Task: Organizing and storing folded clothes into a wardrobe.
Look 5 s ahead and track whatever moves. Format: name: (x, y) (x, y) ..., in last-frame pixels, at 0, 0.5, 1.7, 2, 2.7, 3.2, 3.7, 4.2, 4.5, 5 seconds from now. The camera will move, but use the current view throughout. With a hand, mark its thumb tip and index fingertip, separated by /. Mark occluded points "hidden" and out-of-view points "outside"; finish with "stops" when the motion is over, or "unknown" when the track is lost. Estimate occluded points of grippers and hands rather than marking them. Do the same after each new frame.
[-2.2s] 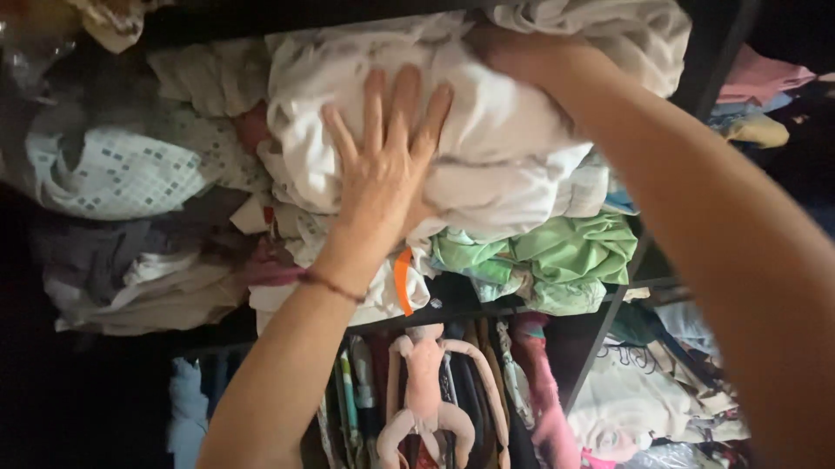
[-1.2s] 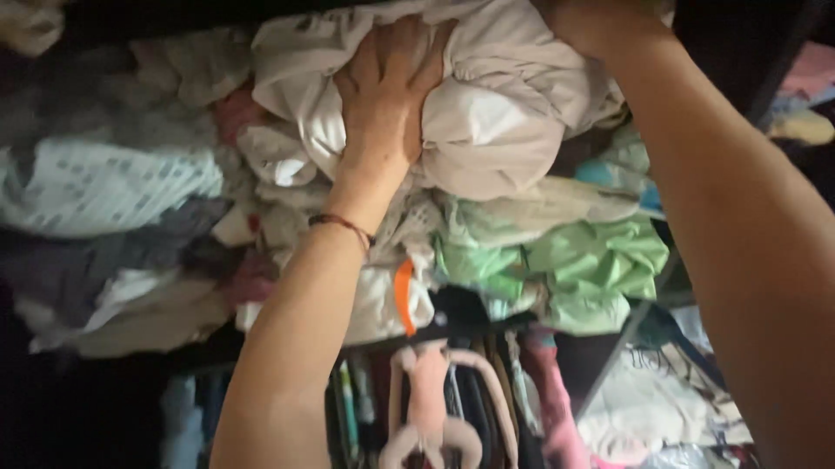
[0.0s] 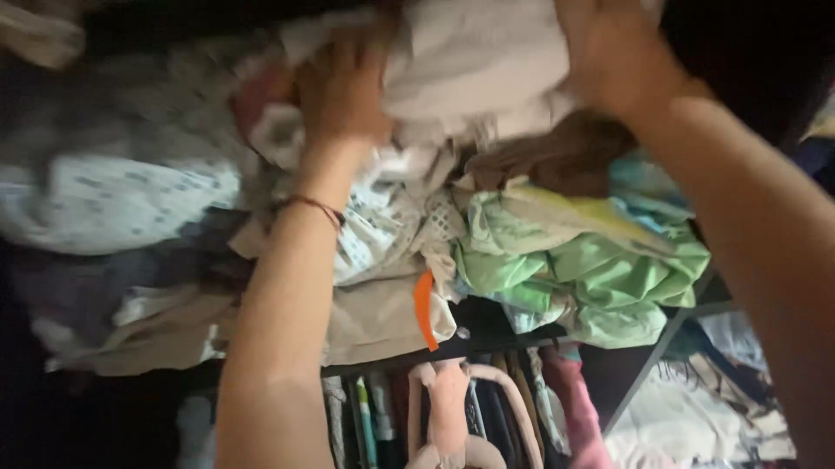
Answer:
bundled white sheet: (457, 68) (428, 124) (730, 99) hidden hidden hidden hidden hidden hidden hidden
left hand: (379, 100)/(379, 31) (372, 198)/(345, 113) outside outside outside outside outside outside outside outside
right hand: (565, 80)/(570, 27) (555, 141)/(580, 67) outside outside outside outside outside outside outside outside

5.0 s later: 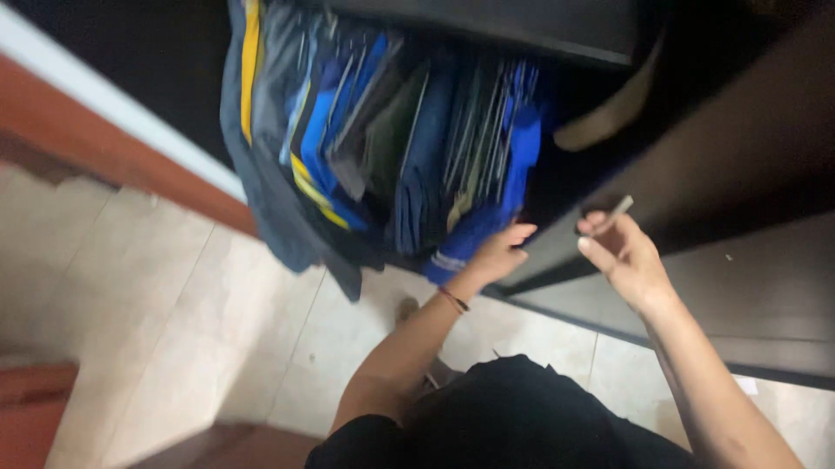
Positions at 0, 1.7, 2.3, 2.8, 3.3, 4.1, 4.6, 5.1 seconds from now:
dark brown sliding wardrobe door: (698, 169) hidden (616, 135) (595, 142) (548, 162) (507, 22) (642, 114) (817, 114)
blue track pants with white stripes: (480, 228) hidden (416, 239) (407, 235) (440, 278) (407, 289) (420, 324) hidden

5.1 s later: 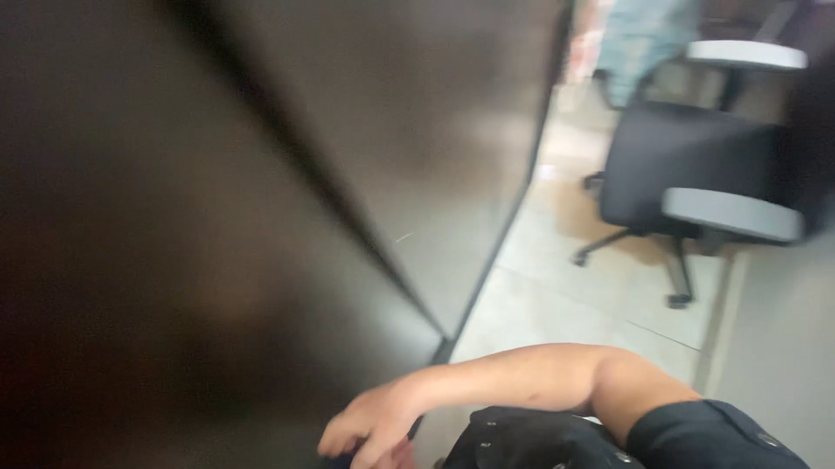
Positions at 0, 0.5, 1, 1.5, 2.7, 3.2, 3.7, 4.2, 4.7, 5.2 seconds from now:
right hand: (364, 468)/(332, 453) (514, 282)/(505, 263) (524, 176)/(528, 165) (519, 116)/(524, 105) outside outside outside outside outside outside

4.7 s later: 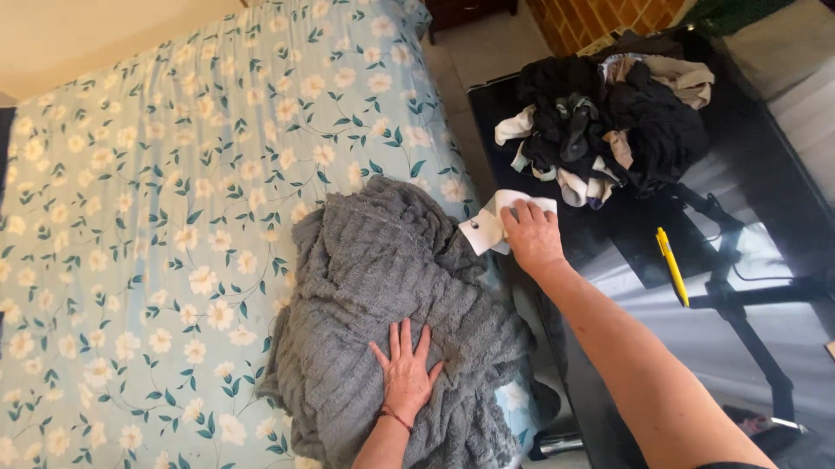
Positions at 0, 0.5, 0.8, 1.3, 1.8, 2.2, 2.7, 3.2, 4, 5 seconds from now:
white socks with gray heels: (505, 219) (467, 250) (337, 345) (331, 396) (319, 431) (349, 441) (445, 386) (637, 373) (676, 375) (676, 375)
left hand: (441, 365)/(425, 326) (416, 355)/(410, 324) (289, 383)/(296, 358) outside/(270, 428) outside/(301, 439) outside/(283, 409) (430, 401)/(421, 372) (556, 355)/(548, 320) (490, 366)/(491, 340) (542, 130)/(521, 105)
right hand: (509, 238)/(505, 208) (461, 289)/(464, 263) (309, 412)/(310, 365) (315, 395)/(321, 370) outside/(295, 438) outside/(346, 441) (448, 427)/(468, 377) (659, 380)/(664, 361) (700, 371)/(741, 348) (626, 125)/(667, 75)

